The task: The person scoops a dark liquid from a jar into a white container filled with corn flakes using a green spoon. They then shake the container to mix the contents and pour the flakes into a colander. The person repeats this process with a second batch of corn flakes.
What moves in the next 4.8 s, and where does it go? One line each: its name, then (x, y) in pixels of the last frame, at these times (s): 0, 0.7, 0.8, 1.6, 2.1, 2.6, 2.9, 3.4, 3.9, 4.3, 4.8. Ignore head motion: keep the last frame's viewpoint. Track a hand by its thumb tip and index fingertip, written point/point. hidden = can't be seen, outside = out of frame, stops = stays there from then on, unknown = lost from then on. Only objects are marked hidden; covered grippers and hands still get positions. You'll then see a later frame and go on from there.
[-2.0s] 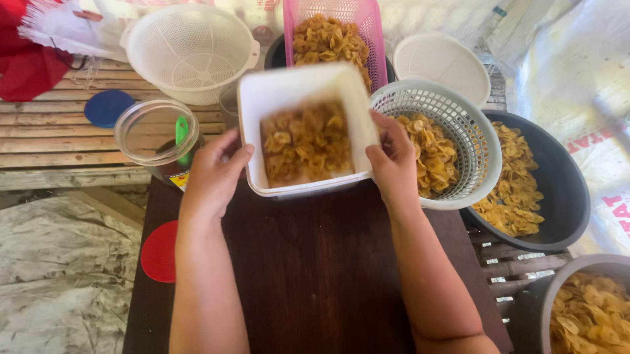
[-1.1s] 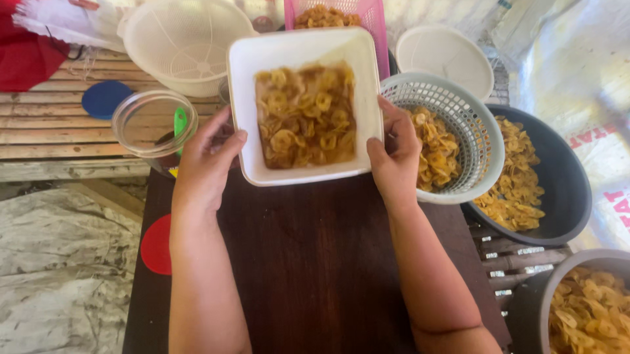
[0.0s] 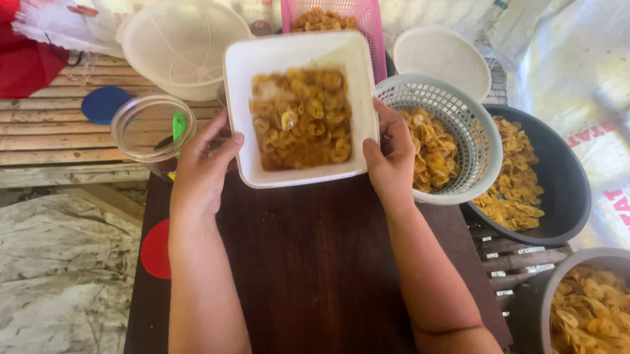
white square plastic container: (301, 110) (301, 138) (303, 113) (303, 130) (300, 143) (302, 115) (303, 123) (307, 111) (304, 118) (300, 115) (305, 109)
right hand: (369, 146)/(372, 107) (363, 148)/(363, 111) (368, 144)/(372, 105) (366, 146)/(367, 110) (361, 150)/(361, 116) (364, 148)/(364, 113) (363, 146)/(363, 117) (372, 148)/(374, 111) (368, 146)/(372, 107) (363, 147)/(364, 111) (372, 144)/(375, 105)

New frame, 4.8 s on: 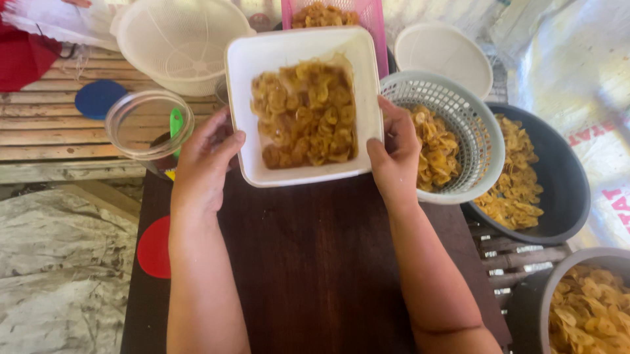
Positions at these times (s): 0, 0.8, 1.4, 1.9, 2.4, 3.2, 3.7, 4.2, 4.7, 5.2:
white square plastic container: (304, 107) (300, 113) (300, 111) (303, 108) (304, 125) (301, 136) (299, 134) (302, 111) (301, 112) (300, 124)
left hand: (242, 137)/(238, 112) (239, 136)/(237, 116) (240, 139)/(240, 121) (241, 137)/(238, 116) (246, 138)/(246, 122) (245, 138)/(243, 121) (242, 136)/(244, 121) (243, 140)/(241, 120) (236, 135)/(233, 115) (242, 140)/(240, 122)
right hand: (372, 143)/(375, 103) (364, 146)/(367, 108) (366, 147)/(367, 110) (368, 144)/(373, 107) (369, 146)/(370, 110) stops

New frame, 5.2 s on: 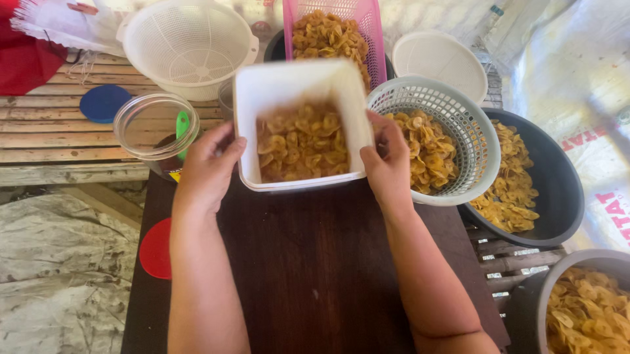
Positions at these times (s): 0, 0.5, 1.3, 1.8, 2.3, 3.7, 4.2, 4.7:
white square plastic container: (303, 126) (301, 145) (301, 143) (300, 122) (302, 112) (322, 86) (490, 63) (482, 62)
left hand: (246, 140)/(245, 123) (245, 142)/(246, 129) (247, 144)/(248, 131) (245, 142)/(243, 126) (242, 139)/(240, 121) (266, 116)/(251, 82) (374, 155)/(356, 131) (372, 161)/(355, 132)
right hand: (366, 150)/(368, 115) (360, 151)/(361, 119) (364, 148)/(362, 115) (362, 151)/(361, 117) (367, 149)/(368, 114) (394, 93)/(407, 59) (515, 96)/(521, 49) (494, 117)/(472, 94)

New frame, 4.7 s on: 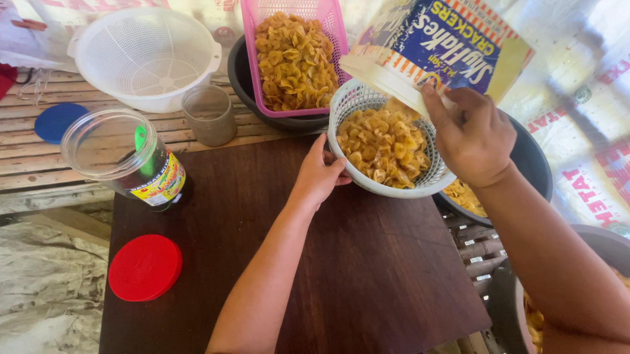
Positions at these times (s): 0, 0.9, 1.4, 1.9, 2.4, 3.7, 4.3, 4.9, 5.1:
white square plastic container: (433, 54) (456, 69) (462, 70) (472, 67) (477, 71) (263, 163) (263, 169) (253, 165) (252, 165)
left hand: (344, 160)/(325, 132) (342, 161)/(321, 134) (345, 161)/(326, 134) (345, 163)/(329, 135) (344, 162)/(328, 135) (209, 159)/(203, 156) (212, 167)/(204, 161) (201, 166)/(192, 159) (202, 165)/(192, 158)
right hand: (451, 107)/(427, 86) (483, 120)/(461, 103) (497, 117)/(478, 97) (513, 115)/(509, 76) (525, 119)/(533, 73) (442, 106)/(440, 95) (442, 134)/(455, 118) (441, 166)/(458, 146) (435, 175)/(451, 147)

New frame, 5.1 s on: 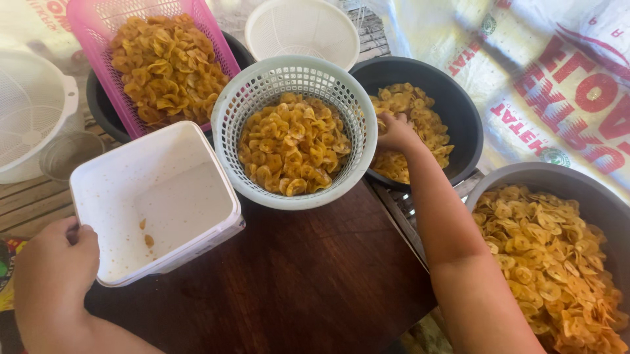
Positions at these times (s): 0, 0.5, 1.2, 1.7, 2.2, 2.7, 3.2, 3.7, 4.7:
handful of yellow flakes: hidden (389, 125) (425, 63) (150, 160) (168, 212) stops
handful of yellow flakes: hidden hidden hidden hidden hidden hidden hidden (394, 163) (416, 82)
left hand: (86, 228)/(75, 222) (89, 226)/(85, 221) (92, 224)/(90, 219) (94, 219)/(95, 216) (94, 225)/(93, 221) stops
right hand: (367, 147)/(377, 113) (364, 136)/(374, 112) (408, 59)/(416, 56) (128, 194)/(132, 163) (164, 121)/(157, 124) (368, 160)/(378, 130) (371, 149)/(383, 123) (369, 153)/(376, 133) (408, 95)/(418, 78)

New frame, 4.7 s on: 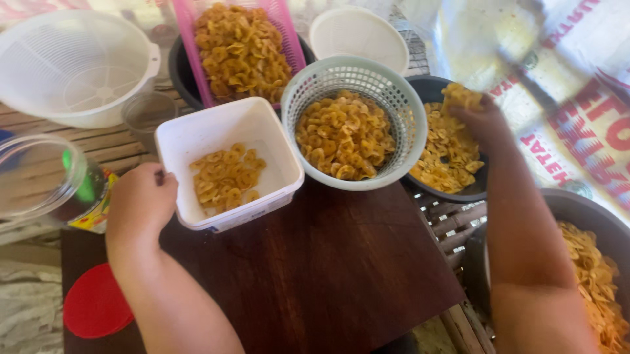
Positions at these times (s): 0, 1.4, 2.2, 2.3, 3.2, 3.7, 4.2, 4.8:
clear jar with yellow label: (49, 185) (77, 186) (91, 186) (91, 187) (99, 186) (101, 185) (99, 185) (96, 186)
green measuring spoon: (77, 177) (83, 174) (116, 193) (119, 190) (188, 134) (247, 138) (108, 169) (119, 174)
left hand: (172, 175)/(166, 171) (13, 186)/(15, 185) (58, 186)/(50, 188) (53, 187)/(44, 188) (59, 185)/(51, 192) (59, 186)/(55, 192) (59, 183)/(51, 195) (55, 183)/(45, 190)
right hand: (452, 110)/(462, 97) (80, 166)/(61, 147) (122, 177)/(120, 172) (121, 174)/(123, 171) (244, 112)/(240, 115) (289, 155)/(269, 137) (140, 159)/(125, 149) (146, 149)/(146, 148)

